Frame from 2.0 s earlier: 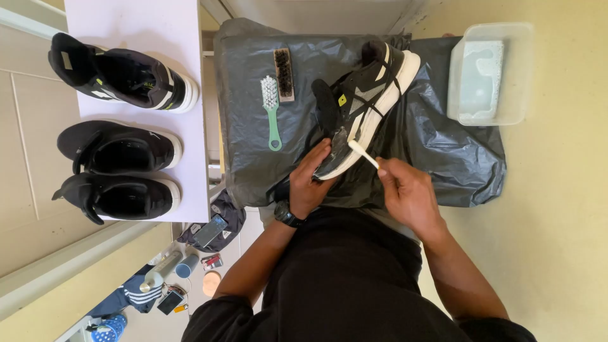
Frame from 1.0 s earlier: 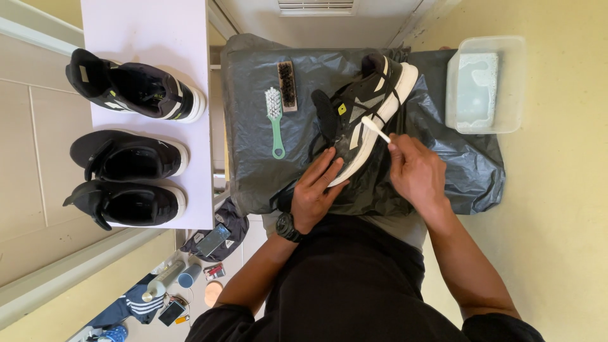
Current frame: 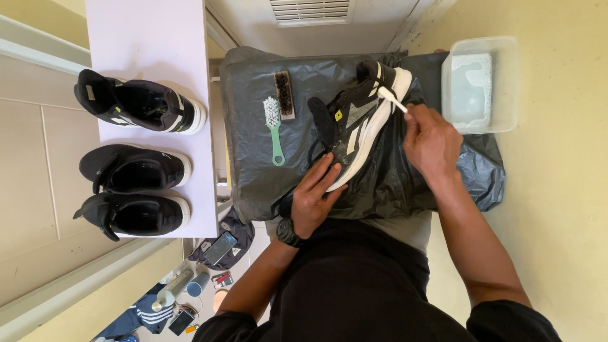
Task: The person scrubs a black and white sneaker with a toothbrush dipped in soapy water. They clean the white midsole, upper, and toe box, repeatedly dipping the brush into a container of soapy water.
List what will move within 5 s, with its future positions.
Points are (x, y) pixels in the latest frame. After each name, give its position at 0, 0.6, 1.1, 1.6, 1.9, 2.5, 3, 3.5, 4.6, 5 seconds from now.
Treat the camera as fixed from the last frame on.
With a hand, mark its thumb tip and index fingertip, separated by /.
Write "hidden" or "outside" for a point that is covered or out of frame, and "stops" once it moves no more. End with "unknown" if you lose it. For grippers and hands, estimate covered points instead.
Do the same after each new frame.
white and yellow toothbrush: (400, 105) (373, 150) (379, 128) (391, 107) (371, 146) (482, 89) (491, 96) (473, 131) (396, 91) (368, 150)
right hand: (410, 114)/(409, 113) (383, 156)/(380, 161) (389, 134)/(387, 137) (400, 117)/(401, 121) (381, 153)/(382, 159) (489, 109)/(492, 98) (495, 122)/(502, 98) (475, 155)/(477, 144) (408, 105)/(402, 106) (380, 161)/(375, 163)

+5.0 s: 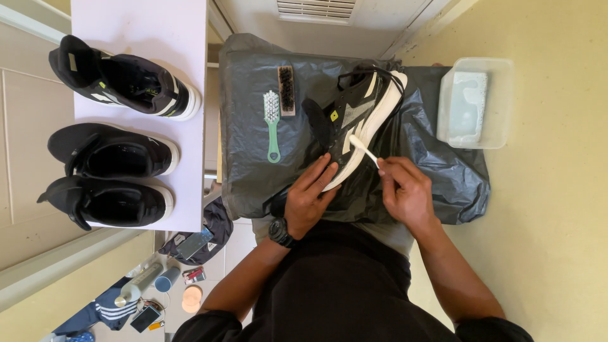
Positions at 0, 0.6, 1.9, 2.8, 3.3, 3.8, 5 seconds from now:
white and yellow toothbrush: (371, 155) (391, 115) (384, 143) (355, 186) (343, 195) (387, 134) (398, 107)
left hand: (340, 184)/(337, 161) (338, 181)/(332, 159) (335, 181)/(326, 154) (334, 182)/(324, 153) (334, 183)/(322, 153) (334, 183)/(325, 153) (343, 180)/(347, 156)
right hand: (381, 167)/(376, 169) (402, 129)/(397, 128) (393, 157)/(391, 160) (366, 200)/(362, 198) (359, 204)/(353, 201) (397, 146)/(394, 146) (410, 130)/(405, 119)

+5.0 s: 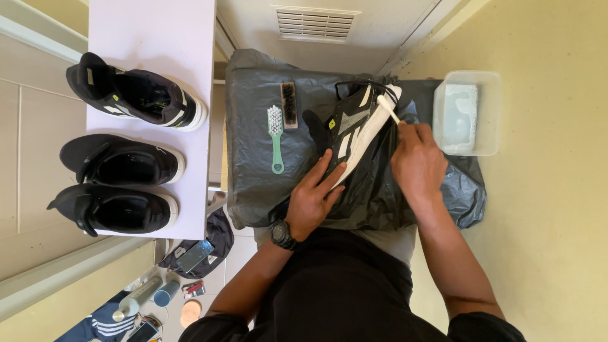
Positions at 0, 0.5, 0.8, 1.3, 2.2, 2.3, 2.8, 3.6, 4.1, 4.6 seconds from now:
black and white sneaker: (355, 131) (356, 130) (357, 130) (357, 126) (364, 130) (362, 133) (347, 149) stops
white and yellow toothbrush: (393, 116) (396, 100) (377, 145) (389, 145) (463, 119) (466, 118) (483, 149) (367, 174) (405, 133) (375, 160)
left hand: (343, 185)/(346, 161) (336, 183)/(345, 160) (337, 183)/(346, 161) (336, 182)/(347, 160) (341, 180)/(356, 158) (335, 183)/(350, 165) (315, 194)/(325, 170) (324, 193)/(317, 164) (319, 192)/(317, 164) (318, 191)/(318, 163)
right hand: (405, 137)/(401, 127) (407, 118)/(403, 110) (391, 168)/(384, 154) (398, 160)/(394, 156) (471, 134)/(468, 127) (473, 134)/(472, 126) (480, 168)/(485, 157) (376, 187)/(371, 182) (412, 147)/(409, 140) (388, 177)/(381, 166)

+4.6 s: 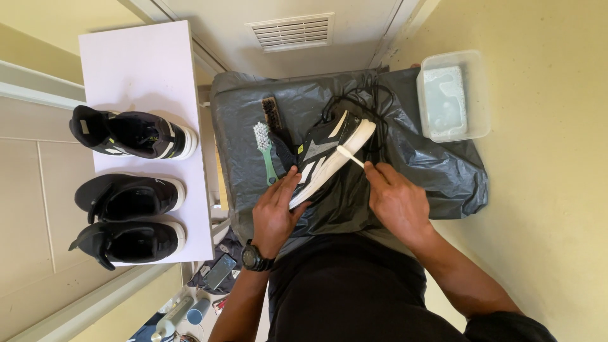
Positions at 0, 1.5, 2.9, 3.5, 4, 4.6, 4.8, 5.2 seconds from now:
white and yellow toothbrush: (358, 161) (353, 174) (359, 169) (387, 128) (334, 196) (361, 168) (381, 144) (387, 128)
right hand: (373, 177)/(365, 167) (360, 187)/(355, 180) (365, 181)/(363, 175) (397, 140)/(391, 134) (345, 208)/(336, 202) (370, 183)/(367, 173) (390, 159)/(385, 150) (396, 140)/(391, 133)

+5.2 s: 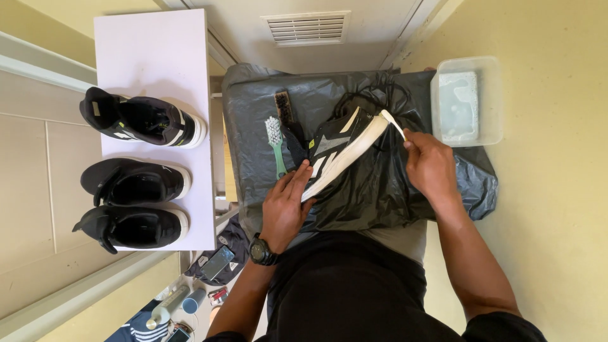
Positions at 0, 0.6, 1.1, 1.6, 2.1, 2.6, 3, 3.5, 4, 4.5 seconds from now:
white and yellow toothbrush: (399, 129) (341, 191) (356, 177) (400, 126) (377, 151) (327, 205) (371, 163) (398, 126) (343, 183) (340, 188)
right hand: (407, 142)/(403, 134) (349, 204)/(343, 194) (364, 192)/(360, 183) (409, 138)/(404, 130) (387, 166)/(382, 152) (334, 214)/(328, 207) (379, 179)/(378, 165) (406, 138)/(402, 130) (356, 195)/(349, 186) (352, 202)/(347, 191)

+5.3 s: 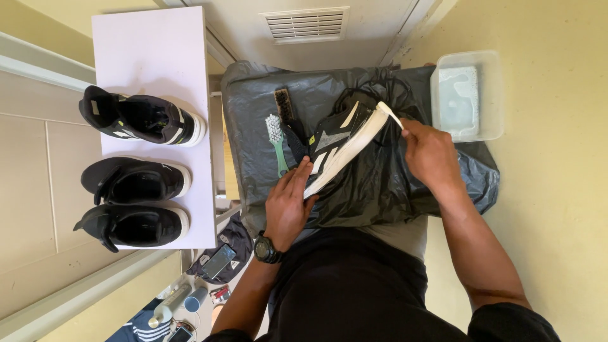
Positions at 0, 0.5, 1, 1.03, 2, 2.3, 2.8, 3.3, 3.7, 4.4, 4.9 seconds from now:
white and yellow toothbrush: (396, 120) (341, 183) (346, 180) (352, 176) (366, 157) (338, 190) (331, 193) (361, 150) (373, 130) (338, 167) (365, 125)
left hand: (315, 195)/(311, 162) (316, 195)/(309, 162) (316, 195)/(310, 161) (316, 195)/(310, 161) (317, 196)/(311, 162) (316, 195)/(310, 162) (314, 202)/(286, 164) (310, 201)/(295, 172) stops
right hand: (405, 131)/(399, 123) (354, 193)/(342, 185) (354, 193)/(353, 189) (358, 189)/(357, 185) (373, 172)/(373, 168) (347, 203)/(345, 196) (350, 208)/(337, 196) (379, 173)/(369, 165) (389, 156)/(381, 144) (359, 185)/(351, 183) (384, 145)/(372, 137)

